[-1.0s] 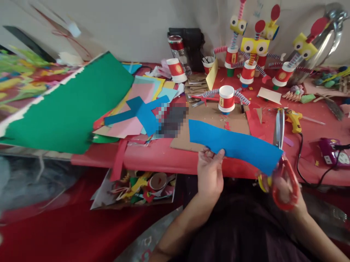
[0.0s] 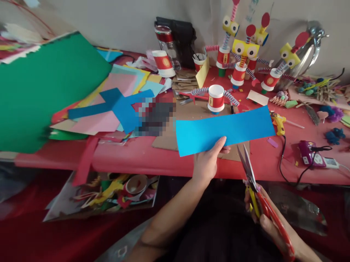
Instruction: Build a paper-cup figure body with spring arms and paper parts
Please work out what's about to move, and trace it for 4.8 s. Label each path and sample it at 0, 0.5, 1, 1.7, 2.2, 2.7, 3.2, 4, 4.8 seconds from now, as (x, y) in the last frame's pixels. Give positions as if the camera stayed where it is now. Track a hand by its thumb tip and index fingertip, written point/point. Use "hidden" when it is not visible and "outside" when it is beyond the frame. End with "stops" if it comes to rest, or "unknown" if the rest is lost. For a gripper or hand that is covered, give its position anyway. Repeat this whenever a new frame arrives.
red and yellow scissors: (255, 188) (241, 178) (238, 177) (236, 177) (235, 177) (235, 177) (235, 175) (233, 175) (231, 173)
long blue paper piece: (223, 132) (224, 147) (224, 148) (222, 148) (221, 147) (218, 150) (215, 153) (213, 152) (212, 153)
left hand: (227, 146)/(224, 142) (225, 166)/(228, 157) (224, 167)/(228, 157) (219, 164)/(227, 157) (217, 165)/(226, 155) (218, 165)/(226, 156) (214, 169)/(225, 159) (214, 166)/(223, 157) (214, 171)/(223, 160)
right hand: (259, 219)/(246, 193) (245, 199)/(236, 198) (243, 199)/(232, 194) (239, 193)/(230, 192) (235, 193)/(230, 183) (235, 191)/(230, 186) (233, 185)/(230, 187) (236, 182)/(230, 187) (231, 183)/(228, 184)

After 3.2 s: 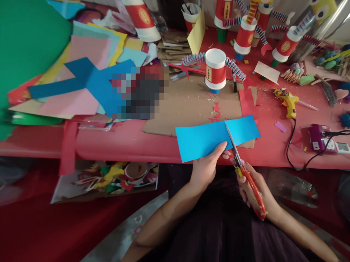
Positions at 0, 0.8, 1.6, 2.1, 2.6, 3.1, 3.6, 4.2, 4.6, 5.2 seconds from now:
red and yellow scissors: (240, 163) (239, 164) (236, 161) (248, 154) (270, 125) stops
long blue paper piece: (217, 138) (213, 137) (212, 138) (201, 142) (196, 127) (163, 92) (114, 69) stops
small blue paper rectangle: hidden hidden hidden (241, 128) (241, 128) (239, 129) (240, 130) (220, 121) (212, 96) (215, 99)
left hand: (216, 155)/(228, 144) (215, 152)/(225, 142) (216, 157)/(225, 146) (220, 151)/(224, 154) (213, 147)/(193, 155) (165, 111)/(156, 106) (104, 63)/(76, 44) (212, 108)/(205, 111) (203, 80)/(205, 89) (208, 96)/(209, 94)
right hand: (237, 173)/(232, 174) (241, 171)/(233, 174) (236, 171)/(231, 171) (245, 160)/(237, 156) (267, 134)/(270, 123) (247, 132)/(243, 119) (243, 122)/(240, 115) (235, 123)/(228, 122) (219, 108)/(216, 113) (223, 98)/(229, 113)

